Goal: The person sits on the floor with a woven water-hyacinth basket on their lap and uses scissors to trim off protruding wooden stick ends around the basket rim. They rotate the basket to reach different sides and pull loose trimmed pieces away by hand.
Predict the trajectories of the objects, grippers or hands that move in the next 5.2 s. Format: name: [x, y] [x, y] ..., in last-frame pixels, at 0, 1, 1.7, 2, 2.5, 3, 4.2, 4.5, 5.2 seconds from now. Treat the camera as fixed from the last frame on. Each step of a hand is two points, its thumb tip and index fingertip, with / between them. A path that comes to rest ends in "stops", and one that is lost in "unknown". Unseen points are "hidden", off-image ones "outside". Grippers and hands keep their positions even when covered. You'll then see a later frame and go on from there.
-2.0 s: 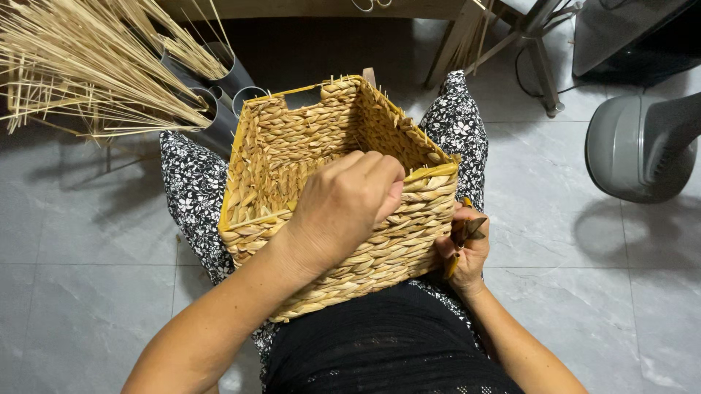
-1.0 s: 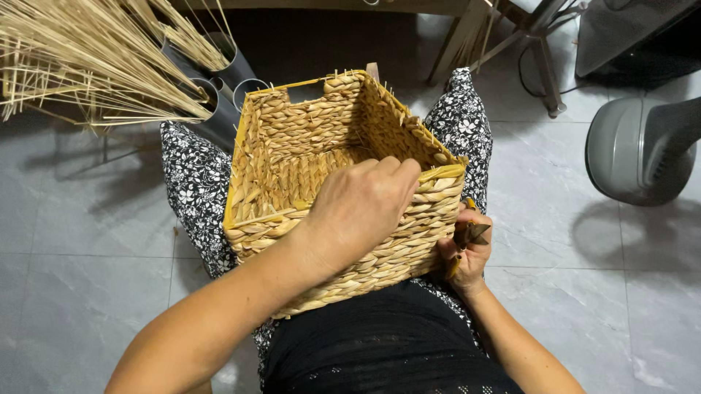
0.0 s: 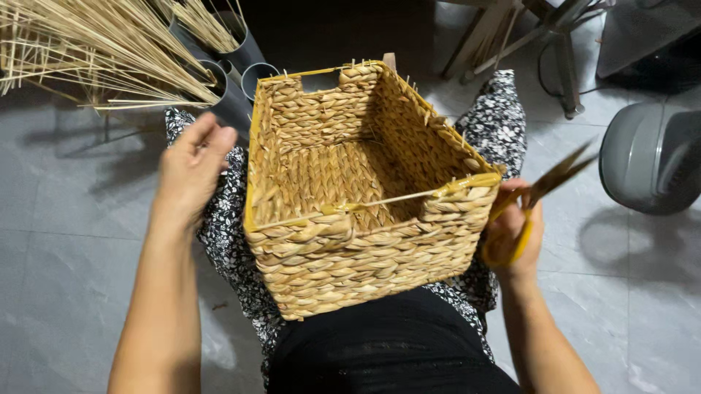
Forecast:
woven water-hyacinth basket: [364, 188] [359, 118] [349, 109] [327, 86] [215, 72] [302, 115] [345, 155] [352, 156] [342, 138]
yellow-handled scissors: [530, 197] [486, 100] [475, 112] [481, 115] [497, 101] [489, 102] [531, 95] [502, 104] [465, 124]
left hand: [236, 129]/[217, 110] [280, 117]/[269, 76] [368, 219]/[357, 214] [349, 157]/[328, 146] [107, 121]/[127, 117] [225, 135]/[243, 137] [186, 115]/[210, 110] [202, 124]/[224, 137] [242, 144]/[229, 123]
right hand: [512, 206]/[505, 191] [478, 101]/[462, 103] [466, 118]/[457, 117] [471, 116]/[462, 118] [490, 98]/[480, 99] [482, 106]/[469, 105] [514, 92]/[499, 96] [486, 106]/[482, 107] [449, 133]/[458, 114]

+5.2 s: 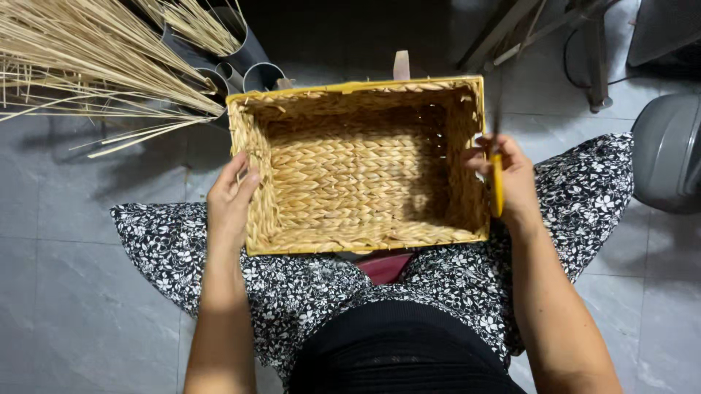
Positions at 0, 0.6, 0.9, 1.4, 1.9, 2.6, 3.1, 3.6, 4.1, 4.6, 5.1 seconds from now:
woven water-hyacinth basket: [361, 166] [362, 162] [364, 159] [360, 158] [373, 170] [369, 169] [365, 159] [370, 163] [361, 147] [353, 153] [353, 156]
yellow-handled scissors: [495, 151] [524, 106] [502, 105] [552, 142] [576, 175] [545, 144] [532, 129] [551, 142] [532, 125] [483, 233] [455, 230]
left hand: [255, 175]/[239, 150] [272, 240]/[240, 223] [255, 210]/[245, 189] [222, 204]/[213, 182] [222, 207]/[216, 186] [236, 205]/[234, 187] [243, 207]/[234, 181] [252, 208]/[239, 184] [359, 204]/[367, 196] [394, 214]/[393, 209] [398, 211]/[396, 207]
right hand: [477, 160]/[487, 140] [494, 110]/[517, 94] [477, 115]/[493, 96] [521, 141]/[542, 130] [555, 170]/[575, 157] [514, 140]/[544, 129] [499, 131]/[530, 114] [519, 140]/[544, 126] [507, 117]/[541, 100] [480, 249]/[481, 208] [459, 250]/[458, 213]

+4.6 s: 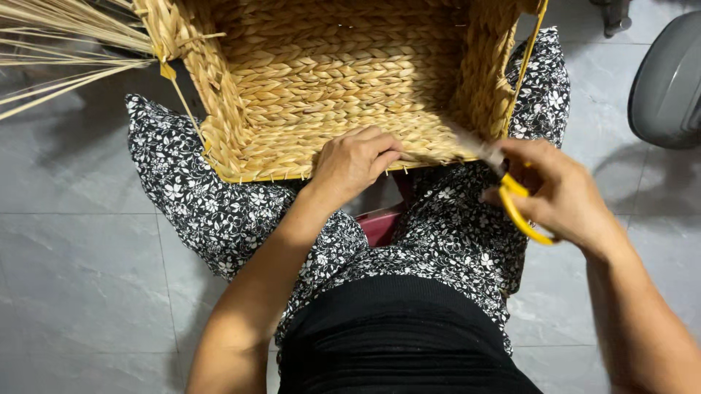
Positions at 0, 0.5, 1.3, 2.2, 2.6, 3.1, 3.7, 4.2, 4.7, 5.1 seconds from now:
woven water-hyacinth basket: [345, 79] [346, 83] [349, 81] [353, 79] [352, 79] [353, 77] [352, 78] [355, 81] [357, 79] [364, 80]
yellow-handled scissors: [504, 173] [468, 171] [470, 170] [457, 171] [447, 175] [402, 170] [402, 174] [453, 148] [452, 153] [439, 172]
left hand: [397, 155]/[396, 149] [402, 151]/[400, 147] [389, 146]/[392, 143] [335, 125]/[339, 124] [336, 155]/[330, 152] [340, 148]/[330, 149] [321, 134]/[321, 137] [344, 182]/[340, 137] [344, 164]/[346, 147] [291, 182]/[288, 162]
right hand: [499, 192]/[502, 144] [473, 194]/[471, 151] [468, 211]/[480, 153] [452, 206]/[456, 155] [449, 216]/[443, 155] [409, 205]/[398, 148] [416, 201]/[410, 161] [444, 172]/[445, 137] [441, 176]/[445, 139] [433, 191]/[436, 153]

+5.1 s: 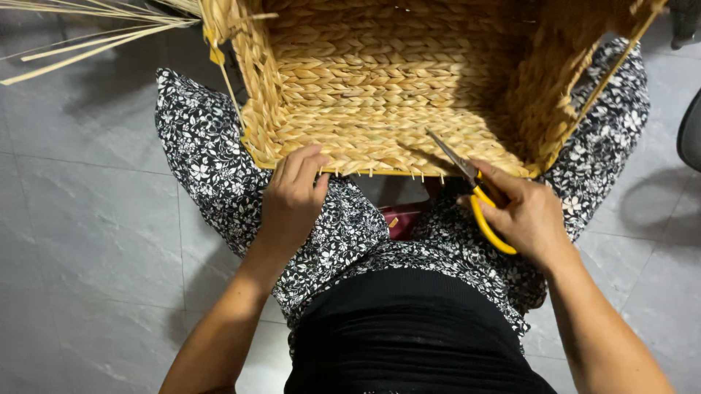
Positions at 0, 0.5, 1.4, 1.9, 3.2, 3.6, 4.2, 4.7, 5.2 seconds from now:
woven water-hyacinth basket: [414, 79] [416, 78] [417, 76] [413, 71] [414, 60] [407, 50] [401, 54] stops
yellow-handled scissors: [475, 184] [467, 187] [466, 180] [484, 177] [464, 185] [463, 185] [462, 121] stops
left hand: [323, 176]/[323, 156] [265, 150]/[275, 137] [259, 120]/[238, 78] [258, 101]/[247, 61] [398, 108]/[406, 104] [411, 95]/[412, 92] [411, 95]/[410, 98] stops
right hand: [466, 202]/[476, 163] [462, 208]/[469, 170] [460, 203]/[470, 161] [475, 193]/[488, 150] [453, 204]/[464, 171] [461, 208]/[462, 167] [476, 133]/[471, 107] [461, 135]/[473, 115] [464, 127]/[472, 115]

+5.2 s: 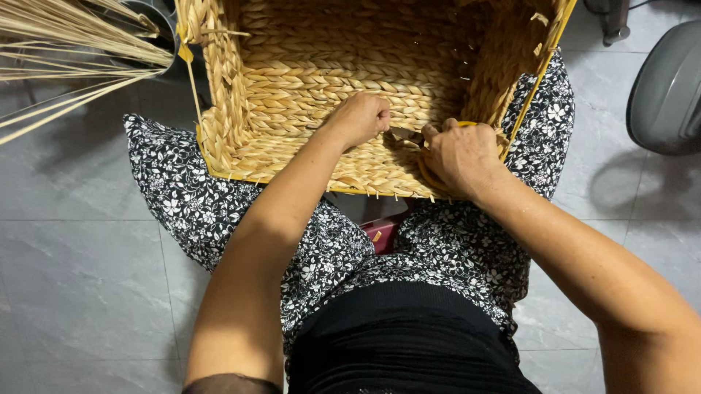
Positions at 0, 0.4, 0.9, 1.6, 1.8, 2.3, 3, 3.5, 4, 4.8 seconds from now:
yellow-handled scissors: [425, 140] [425, 142] [420, 123] [415, 123] [410, 127] [405, 126] [406, 124] [383, 127] [371, 130] [386, 127]
left hand: [380, 121]/[380, 126] [383, 106]/[386, 111] [305, 73]/[306, 71] [354, 99]/[357, 101] [351, 101]/[354, 103] [351, 105]/[356, 103] [323, 72]/[327, 72] [300, 117]/[298, 107] [318, 125]/[310, 117] [307, 78]/[302, 80]
right hand: [429, 147]/[436, 134] [424, 154]/[443, 150] [418, 145]/[432, 114] [413, 142]/[421, 110] [407, 147]/[431, 129] [405, 136]/[401, 118] [404, 138]/[406, 119] [398, 137]/[380, 109] [374, 150]/[365, 116] [393, 132]/[390, 114]

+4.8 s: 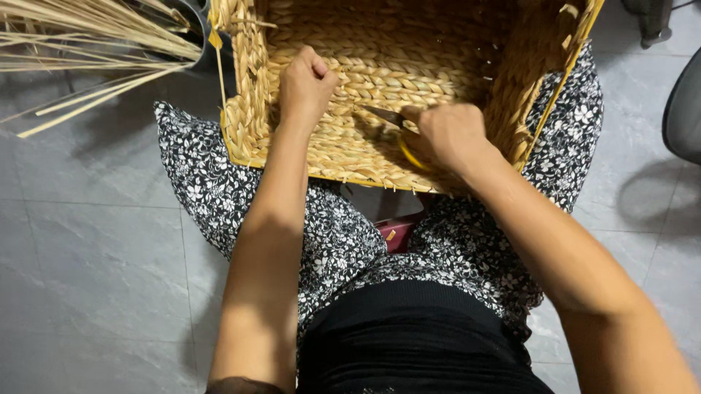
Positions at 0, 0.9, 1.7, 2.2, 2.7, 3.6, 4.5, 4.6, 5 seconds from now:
woven water-hyacinth basket: [392, 85] [397, 74] [354, 111] [368, 102] [375, 98] stops
yellow-handled scissors: [405, 124] [567, 137] [585, 191] [464, 197] [449, 202] [405, 179] [396, 173] [408, 179] [407, 204]
left hand: [329, 73]/[324, 74] [249, 96]/[230, 66] [124, 49]/[126, 11] unknown
right hand: [412, 129]/[410, 110] [550, 144]/[555, 118] [564, 198]/[591, 151] [463, 219]/[467, 179] [448, 227]/[453, 193] [406, 203]/[403, 161] [402, 194]/[391, 156] [425, 209]/[414, 160] [418, 237]/[394, 182]

